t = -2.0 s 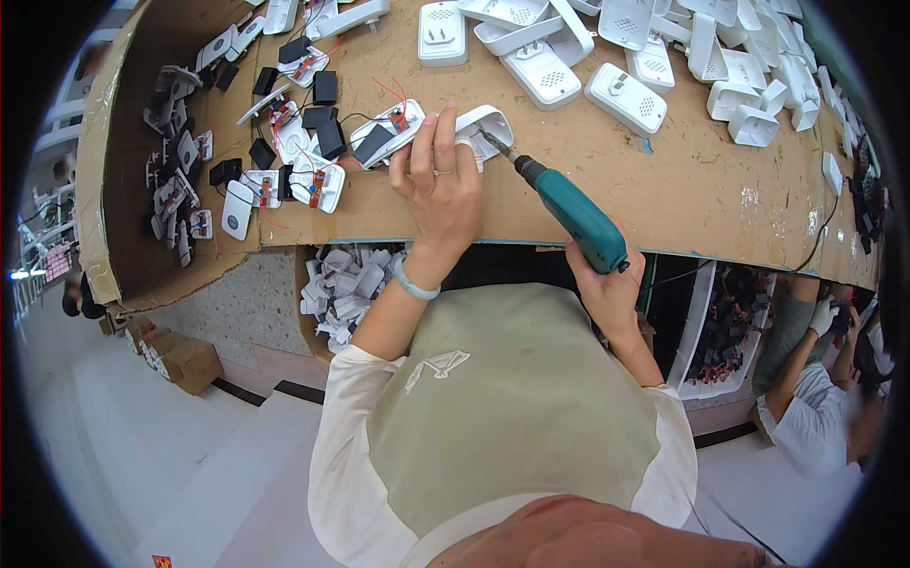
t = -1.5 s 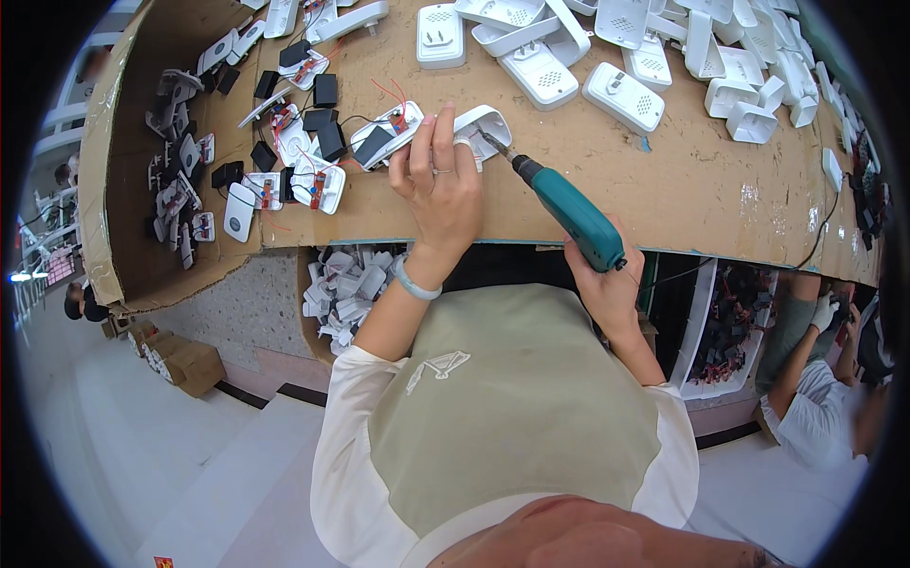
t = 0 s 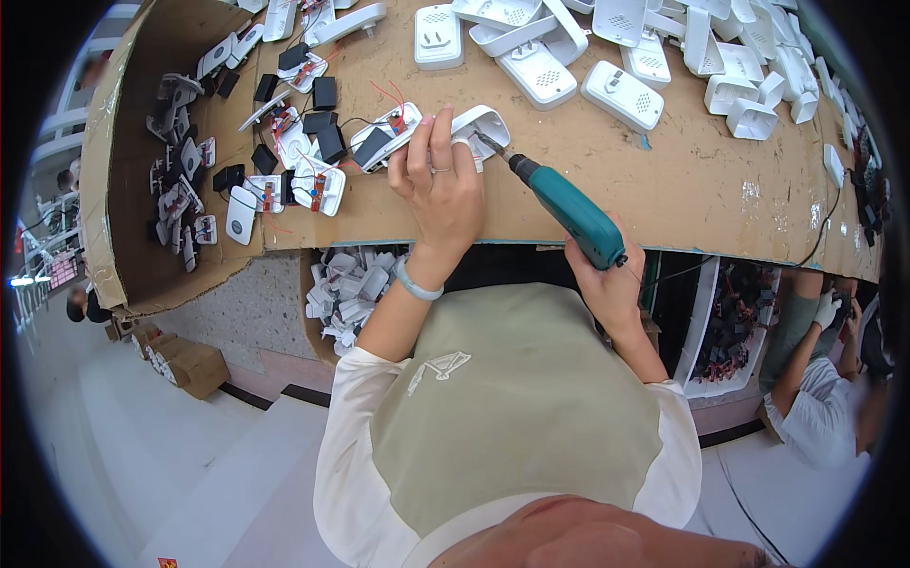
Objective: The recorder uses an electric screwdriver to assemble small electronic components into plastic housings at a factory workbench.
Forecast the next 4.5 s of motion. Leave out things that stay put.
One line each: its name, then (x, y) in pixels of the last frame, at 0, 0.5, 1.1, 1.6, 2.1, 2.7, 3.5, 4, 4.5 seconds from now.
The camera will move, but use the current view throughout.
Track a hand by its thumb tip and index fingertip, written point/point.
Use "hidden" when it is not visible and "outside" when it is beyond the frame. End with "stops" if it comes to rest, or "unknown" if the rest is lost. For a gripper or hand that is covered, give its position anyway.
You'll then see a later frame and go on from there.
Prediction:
teal soldering gun: (574, 213) (602, 226) (609, 233) (630, 227) (627, 238) (616, 229) (575, 207) (569, 207) (565, 206)
left hand: (464, 152)/(456, 160) (463, 154)/(455, 161) (442, 195)/(439, 186) (452, 143)/(445, 140) (447, 167)/(450, 144) (458, 175)/(460, 153) (450, 148)/(446, 154) (451, 146)/(451, 149) (451, 146)/(451, 141)
right hand: (572, 236)/(582, 217) (582, 249)/(593, 231) (588, 255)/(600, 238) (598, 248)/(608, 243) (599, 255)/(609, 242) (591, 249)/(599, 232) (567, 228)/(579, 206) stops

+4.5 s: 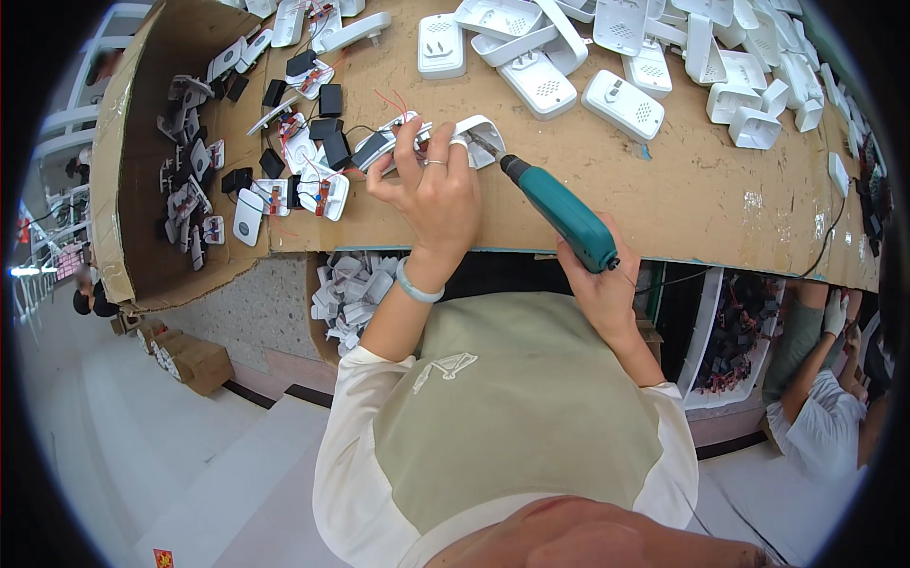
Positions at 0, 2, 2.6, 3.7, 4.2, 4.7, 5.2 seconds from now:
teal soldering gun: (564, 214) (561, 211) (634, 246) (666, 232) (705, 252) (702, 242) (682, 244)
white plastic housing: (441, 45) (441, 45) (441, 45) (441, 45) (440, 34) (516, 139) (512, 136)
right hand: (563, 241)/(574, 219) (560, 238)/(572, 218) (604, 261)/(615, 248) (626, 250)/(637, 240) (661, 261)/(675, 247) (657, 248)/(671, 239) (642, 256)/(653, 246)

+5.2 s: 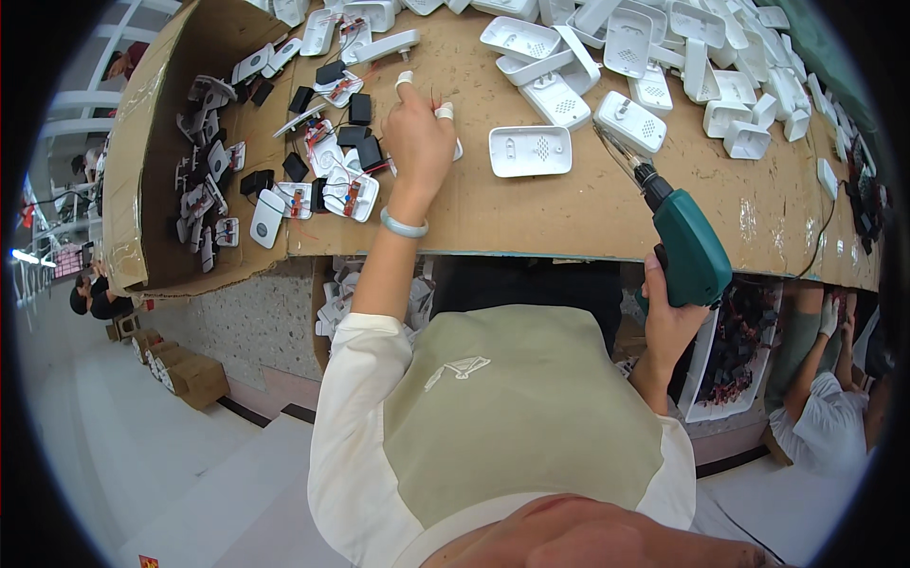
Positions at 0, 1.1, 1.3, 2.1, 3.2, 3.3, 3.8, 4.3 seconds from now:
teal soldering gun: (688, 244) (600, 240) (594, 237) (595, 236) (589, 236) (592, 238) (631, 261) (633, 260)
white cover with circuit board and wires: (427, 152) (433, 189) stops
left hand: (448, 109)/(421, 100) (503, 167)/(495, 161) stops
right hand: (652, 257)/(662, 248) (587, 257)/(601, 241) (584, 255)/(598, 238) (586, 257)/(599, 236) (584, 263)/(599, 236) (585, 263)/(599, 237) (603, 277)/(612, 263) (597, 278)/(606, 264)

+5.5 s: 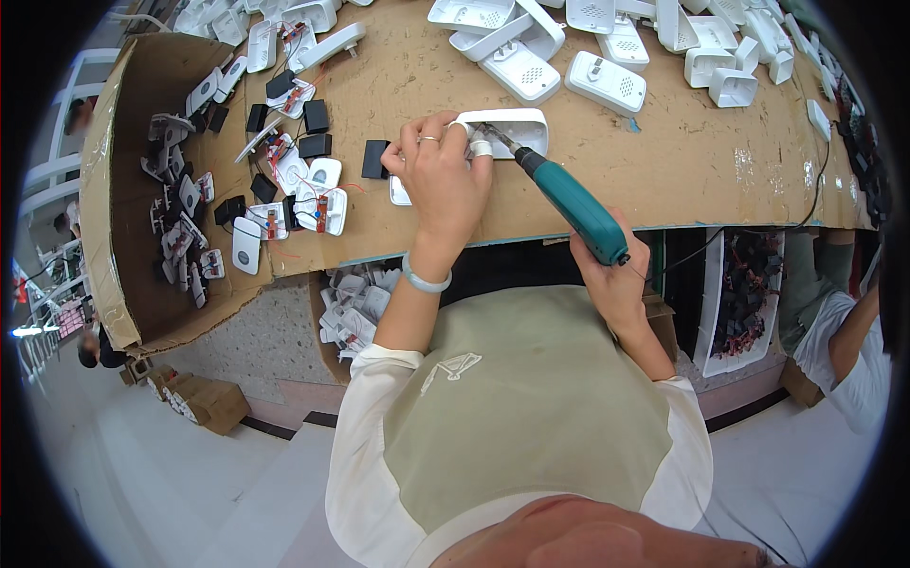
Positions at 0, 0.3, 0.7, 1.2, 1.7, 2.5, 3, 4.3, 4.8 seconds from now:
teal soldering gun: (579, 210) (582, 210) (634, 229) (694, 214) (683, 210) (694, 209) (746, 207) (714, 205) (709, 203)
white plastic housing: (500, 133) (501, 135) (498, 135) (407, 309) (374, 302) hidden hidden hidden hidden
white cover with circuit board and wires: (402, 190) (402, 190) (401, 191) (383, 293) hidden hidden hidden hidden hidden
white plastic housing: (492, 38) (492, 38) (492, 38) (492, 38) (492, 38) (492, 38) (492, 38) (448, 79) (406, 63)
left hand: (475, 147)/(465, 134) (474, 148)/(465, 137) (473, 147)/(463, 134) (384, 323)/(384, 315) (387, 308)/(344, 302) (386, 352)/(355, 364) (451, 120)/(425, 78) (443, 103)/(422, 67) (346, 187)/(299, 171)
right hand: (574, 235)/(585, 211) (575, 234)/(586, 211) (603, 249)/(612, 236) (643, 231)/(656, 204) (635, 231)/(647, 204) (644, 231)/(655, 206) (693, 210)/(711, 191) (667, 215)/(683, 194) (662, 215)/(677, 193)

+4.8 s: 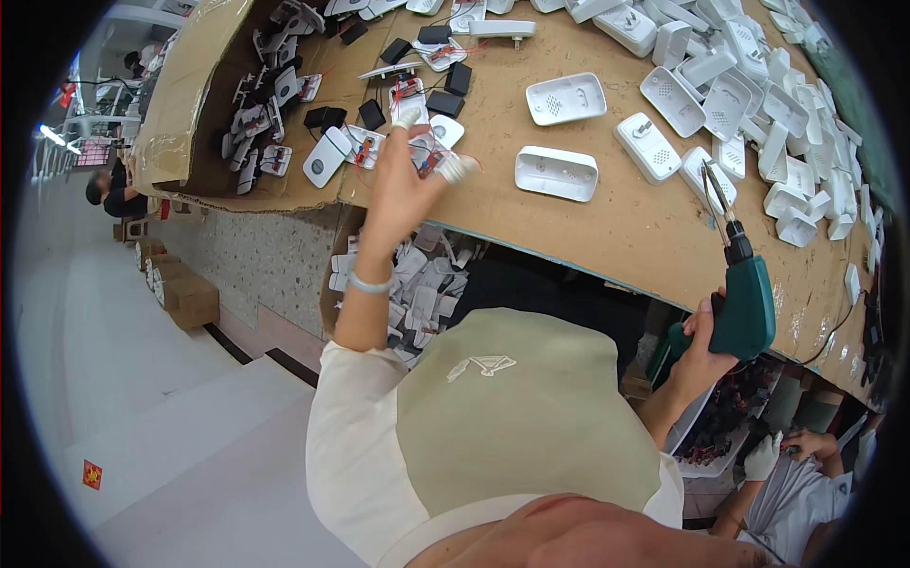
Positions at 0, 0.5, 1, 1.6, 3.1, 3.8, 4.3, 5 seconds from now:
teal soldering gun: (745, 305) (708, 305) (640, 295) (627, 291) (605, 273) stops
white cover with circuit board and wires: (427, 153) (426, 153) (455, 174) (452, 192) (451, 199) stops
left hand: (462, 152)/(422, 115) (459, 180)/(486, 151) (513, 192)/(519, 181) (507, 190)/(518, 177) (515, 192)/(524, 178) stops
right hand: (706, 301)/(723, 288) (665, 303)/(683, 293) (609, 306)/(623, 292) (602, 302)/(613, 289) (591, 288)/(604, 269) (592, 289)/(605, 271) (591, 287)/(606, 268) (595, 291)/(610, 275)

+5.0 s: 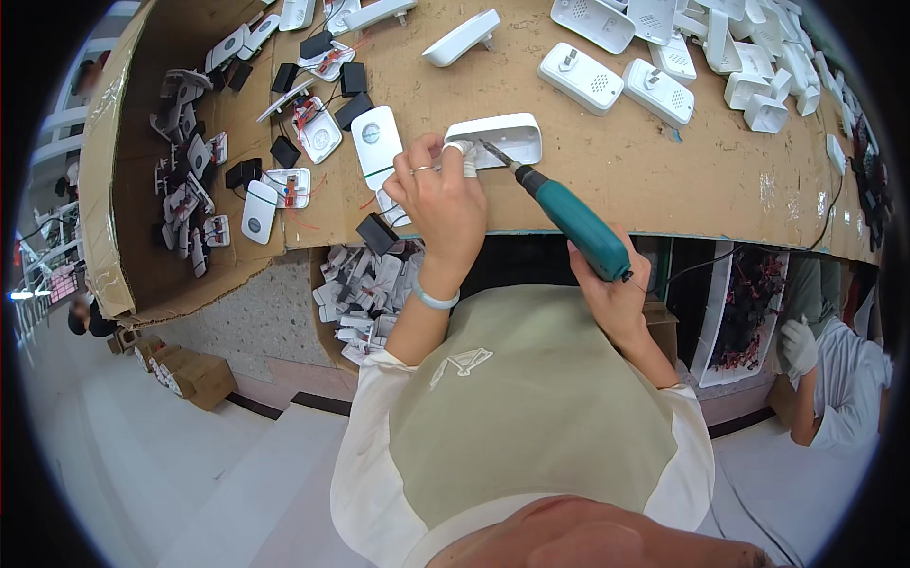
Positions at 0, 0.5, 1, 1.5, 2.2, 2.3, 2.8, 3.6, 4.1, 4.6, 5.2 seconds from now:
teal soldering gun: (582, 229) (616, 248) (619, 246) (614, 234) (587, 212) (588, 212) (587, 209) (583, 211) (584, 211) (616, 230) (715, 212)
white plastic housing: (493, 142) (491, 140) (493, 139) (493, 139) (498, 136) (498, 135) (498, 134) (498, 135) (498, 135) (503, 134) (476, 199)
white cover with circuit board and wires: (394, 207) (394, 207) (441, 188) (431, 195) (406, 203) (406, 203) (406, 203) (406, 203) (406, 203) (406, 203) (435, 222)
left hand: (459, 175)/(457, 154) (464, 168)/(456, 151) (434, 183)/(431, 156) (455, 172)/(445, 150) (473, 152)/(459, 145) (474, 149)/(461, 143) (473, 151)/(465, 140) (471, 150)/(464, 140) (471, 151)/(464, 139) (475, 148)/(468, 136) (451, 217)/(437, 203)
right hand: (575, 249)/(585, 228) (593, 266)/(600, 248) (594, 263)/(601, 248) (590, 252)/(597, 237) (575, 231)/(587, 210) (575, 231)/(586, 209) (575, 229)/(586, 208) (576, 231)/(586, 212) (578, 232)/(588, 213) (593, 251)/(602, 233) (674, 223)/(683, 204)

